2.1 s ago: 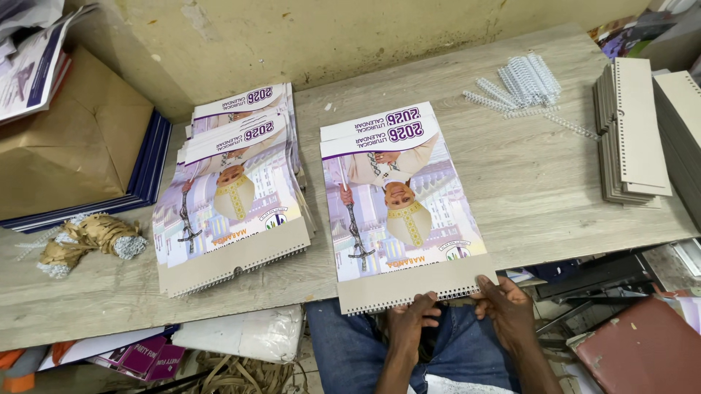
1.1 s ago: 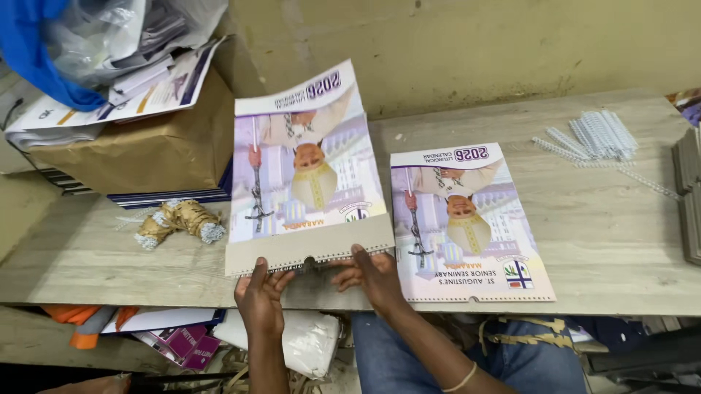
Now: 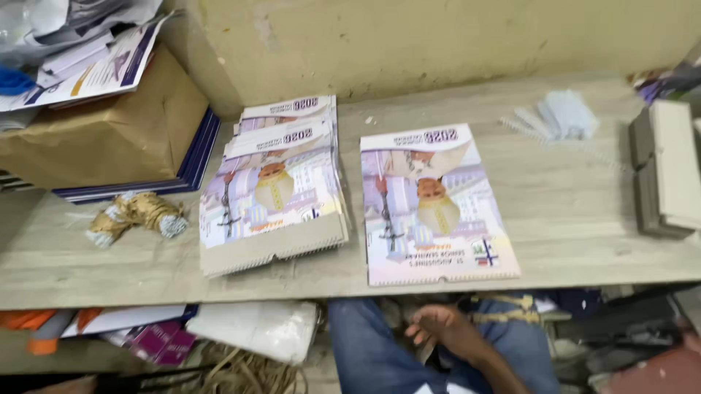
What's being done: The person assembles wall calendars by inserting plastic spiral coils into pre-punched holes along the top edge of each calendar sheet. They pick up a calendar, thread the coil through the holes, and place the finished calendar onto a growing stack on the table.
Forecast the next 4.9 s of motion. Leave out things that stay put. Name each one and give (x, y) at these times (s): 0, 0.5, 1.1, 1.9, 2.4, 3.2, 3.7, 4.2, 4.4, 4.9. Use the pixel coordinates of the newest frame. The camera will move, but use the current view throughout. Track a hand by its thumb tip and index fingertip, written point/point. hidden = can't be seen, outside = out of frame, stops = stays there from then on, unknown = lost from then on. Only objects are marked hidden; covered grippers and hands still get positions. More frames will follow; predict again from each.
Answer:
2026 liturgical calendar: (433, 204) (433, 204) (437, 187) (435, 188) (437, 189) (447, 176) (486, 132) (479, 159) (463, 177) (442, 183)
left hand: (505, 353)/(511, 335) (461, 272)/(451, 265) (446, 254)/(447, 252) (438, 253)/(436, 246) unknown
right hand: (418, 313)/(411, 320) (452, 335)/(442, 339) (486, 291)/(474, 284) (544, 197)/(504, 214) (485, 202)/(478, 194) (493, 199)/(487, 185) (562, 192)/(553, 180) (521, 221)/(513, 236) (532, 224)/(523, 226) (497, 214)/(490, 218)

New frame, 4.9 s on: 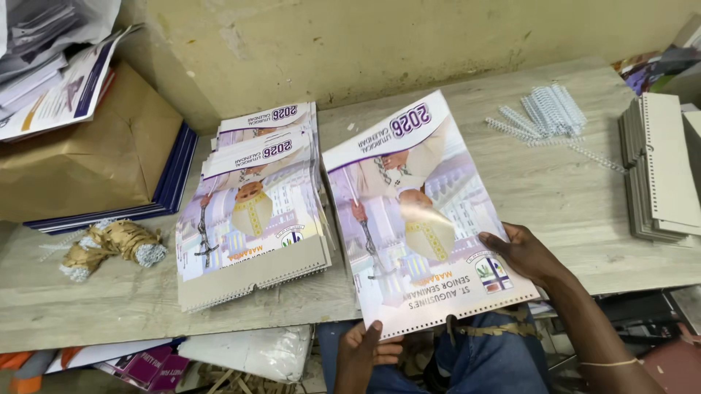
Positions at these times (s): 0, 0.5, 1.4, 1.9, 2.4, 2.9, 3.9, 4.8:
2026 liturgical calendar: (422, 217) (415, 232) (413, 229) (412, 229) (409, 228) stops
punched cardboard strip: (668, 156) (700, 166) (446, 301) (440, 303) (437, 299) (439, 296) (438, 297) (435, 303)
white spiral coil: (597, 159) (597, 159) (597, 159) (597, 159) (536, 184) (393, 330) (403, 323) (396, 330)
left hand: (380, 325)/(390, 326) (385, 324)/(387, 328) (368, 331)/(372, 328) (365, 328)/(369, 327) (364, 327)/(366, 327) (367, 325)/(372, 325) (381, 330)/(382, 338) (375, 334)/(378, 334)
right hand: (482, 242)/(476, 245) (646, 199)/(696, 209) (505, 314)/(490, 289) (503, 262)/(491, 243) (547, 198)/(548, 186) (391, 339)/(384, 336) (400, 328)/(396, 338) (426, 320)/(427, 331)

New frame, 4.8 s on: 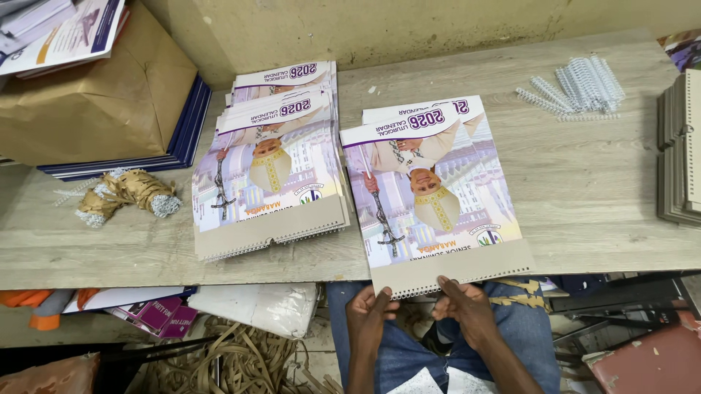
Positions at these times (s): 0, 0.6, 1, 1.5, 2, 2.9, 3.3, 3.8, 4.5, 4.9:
2026 liturgical calendar: (427, 195) (430, 194) (429, 203) (425, 205) (429, 204) (430, 205) (429, 207) (426, 205) (455, 198) (274, 163)
punched cardboard strip: (452, 269) (448, 272) (444, 280) (436, 282) (440, 279) (440, 275) (439, 280) (430, 278) (456, 285) (281, 233)
white spiral coil: (412, 292) (414, 291) (403, 299) (397, 299) (400, 298) (400, 296) (399, 299) (390, 295) (400, 296) (233, 259)
white spiral coil: (589, 116) (589, 116) (577, 133) (488, 277) (480, 291) (489, 285) (490, 289) (476, 292) (503, 308) (327, 237)
left hand: (390, 295)/(392, 296) (398, 287)/(416, 302) (389, 294)/(401, 307) (436, 291)/(438, 293) (437, 288)/(444, 295) (456, 294)/(456, 305) (464, 296)/(466, 308) (454, 296)/(449, 304) (403, 288)/(402, 314) (238, 250)/(234, 275)
right hand: (441, 286)/(441, 296) (481, 243)/(470, 257) (573, 148)/(570, 153) (493, 291)/(483, 285) (475, 305)/(469, 298) (461, 315)/(487, 344) (479, 297)/(473, 302) (508, 285)/(480, 307) (494, 303)/(478, 340) (324, 235)/(304, 263)

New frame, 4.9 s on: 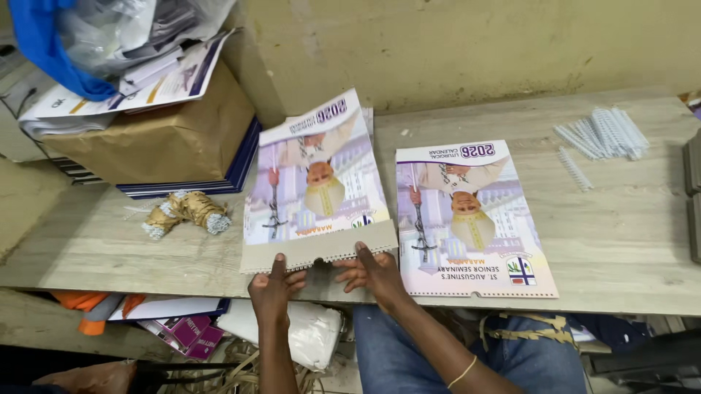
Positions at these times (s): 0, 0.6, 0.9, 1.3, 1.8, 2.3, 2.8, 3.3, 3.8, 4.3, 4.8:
2026 liturgical calendar: (318, 188) (317, 203) stops
2026 liturgical calendar: (471, 219) (471, 219) (471, 219) (471, 215) (471, 214) (471, 214) (471, 215) (483, 203) (516, 158) (493, 206) (469, 236)
left hand: (281, 260)/(274, 283) (498, 313)/(487, 273) (498, 308)/(489, 289) (492, 290)/(484, 286) (487, 289)/(481, 287) (470, 276)/(472, 260) (468, 268)/(462, 271) (431, 247)/(415, 232) (434, 215)/(441, 215) (429, 259)/(412, 278) (421, 320)/(416, 324)
right hand: (358, 250)/(338, 276) (446, 356)/(442, 372) (489, 349)/(479, 360) (503, 290)/(493, 294) (500, 293)/(498, 303) (501, 290)/(496, 302) (519, 296)/(513, 318) (542, 209)/(532, 195) (581, 223)/(577, 204) (569, 250)/(555, 255) (566, 242)/(560, 231)

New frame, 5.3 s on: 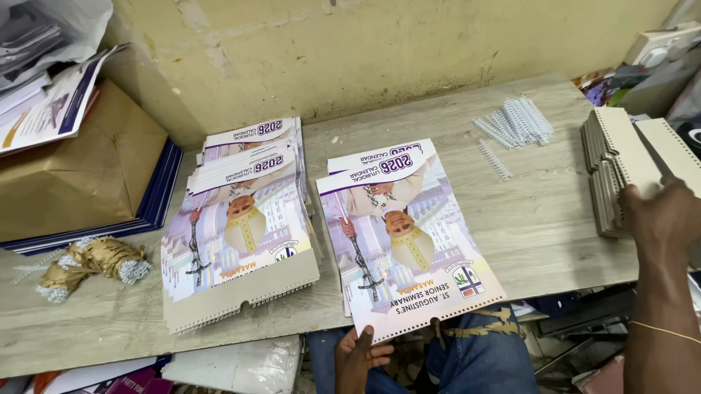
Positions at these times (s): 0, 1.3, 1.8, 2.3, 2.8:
punched cardboard strip: (641, 159) (431, 306) stops
white spiral coil: (495, 160) (495, 160) (469, 152) (497, 186) (484, 183)
left hand: (371, 330)/(377, 330) (359, 333)/(361, 332) (363, 337)/(366, 339) (363, 337)/(364, 338) (368, 335)/(373, 335)
right hand: (629, 192)/(666, 187) (476, 273)/(460, 255) (468, 158)/(469, 155) (522, 175)/(521, 173) (484, 208)/(477, 211)

